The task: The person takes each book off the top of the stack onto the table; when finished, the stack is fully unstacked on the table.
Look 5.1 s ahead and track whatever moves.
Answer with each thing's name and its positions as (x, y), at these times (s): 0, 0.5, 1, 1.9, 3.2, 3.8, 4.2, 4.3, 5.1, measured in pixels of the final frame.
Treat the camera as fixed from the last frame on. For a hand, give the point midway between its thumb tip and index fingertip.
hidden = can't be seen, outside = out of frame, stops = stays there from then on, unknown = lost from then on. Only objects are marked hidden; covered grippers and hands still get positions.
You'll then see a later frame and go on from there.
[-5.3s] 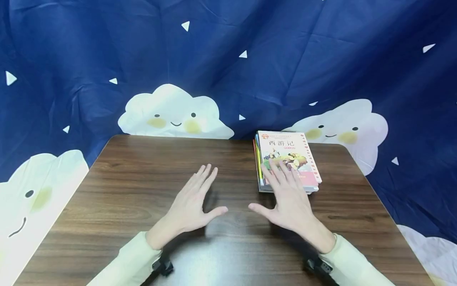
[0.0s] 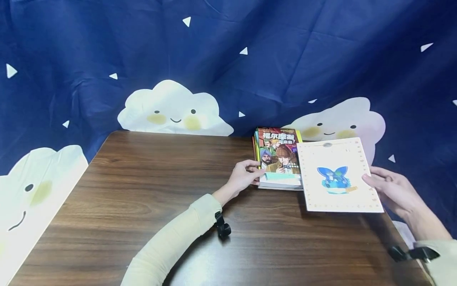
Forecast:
Sherlock Holmes comic book: (278, 155) (278, 155) (278, 155) (278, 155) (278, 155) (279, 196) (289, 231) (289, 233) (301, 238)
left hand: (269, 168) (269, 168) (269, 168) (269, 167) (266, 160) (262, 209) (270, 241) (273, 243) (275, 222)

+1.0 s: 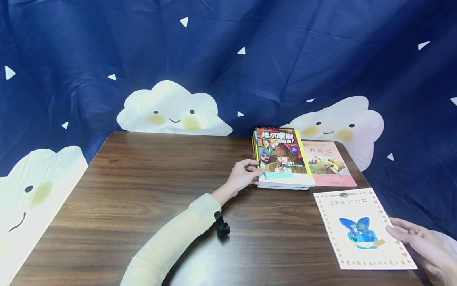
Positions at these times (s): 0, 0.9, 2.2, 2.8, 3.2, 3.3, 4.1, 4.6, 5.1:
Sherlock Holmes comic book: (281, 155) (281, 155) (277, 154) (278, 195) (288, 230) (288, 232) (300, 237) stops
left hand: (268, 167) (268, 167) (264, 160) (261, 208) (269, 240) (272, 242) (274, 221) (263, 161) (267, 157)

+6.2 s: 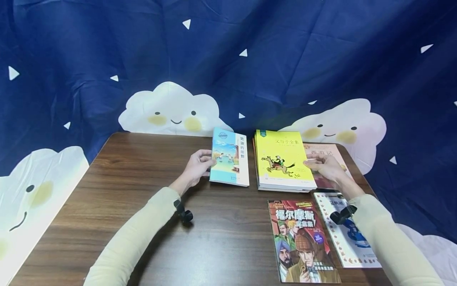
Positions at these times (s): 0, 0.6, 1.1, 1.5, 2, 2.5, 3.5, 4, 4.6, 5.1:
yellow book with horse cartoon: (284, 159) (284, 159) (284, 159) (284, 159) (285, 160) (280, 161) (250, 180) (236, 223) (237, 236) (237, 235)
left hand: (221, 156) (227, 159) (236, 155) (262, 158) (266, 161) (261, 163) (233, 185) (218, 225) (218, 239) (221, 211)

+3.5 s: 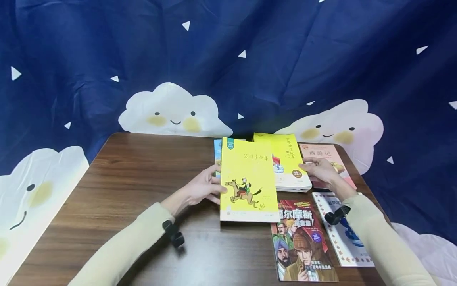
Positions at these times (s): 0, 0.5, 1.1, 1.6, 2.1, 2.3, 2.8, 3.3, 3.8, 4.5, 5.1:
yellow book with horse cartoon: (248, 179) (235, 222) (236, 235) stops
yellow book with red and blue figure: (283, 161) (283, 161) (283, 161) (283, 161) (283, 161) (283, 161) (281, 160) (272, 159) (241, 150) (187, 153) (186, 157)
left hand: (232, 185) (217, 224) (217, 238) (220, 210) (254, 174) (262, 172) (266, 172) (257, 167) (225, 161) (172, 163) (171, 168)

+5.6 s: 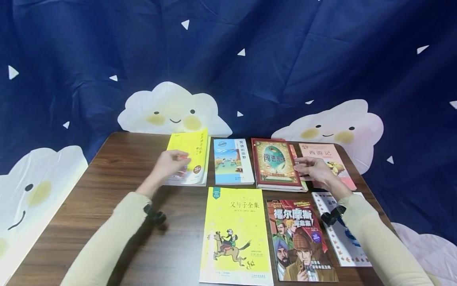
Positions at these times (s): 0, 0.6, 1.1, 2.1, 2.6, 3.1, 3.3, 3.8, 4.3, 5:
dark red book with green oval: (276, 162) (276, 162) (276, 162) (275, 163) (273, 163) (262, 161) (249, 159) (189, 178) (172, 217) (175, 221)
left hand: (196, 159) (253, 167) (265, 169) (263, 171) (260, 168) (250, 162) (235, 163) (171, 189) (150, 227) (155, 226)

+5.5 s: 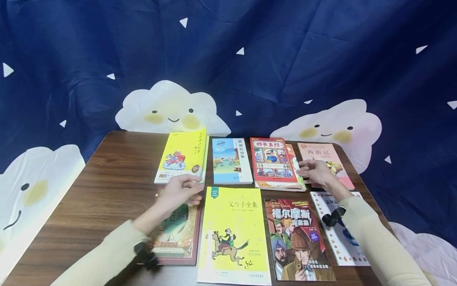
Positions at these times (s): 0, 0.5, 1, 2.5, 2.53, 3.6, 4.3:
bright red illustrated book: (273, 160) (273, 160) (272, 160) (273, 159) (273, 158) (164, 136) (137, 152)
left hand: (208, 185) (250, 168) (261, 166) (261, 167) (260, 167) (149, 146) (124, 157)

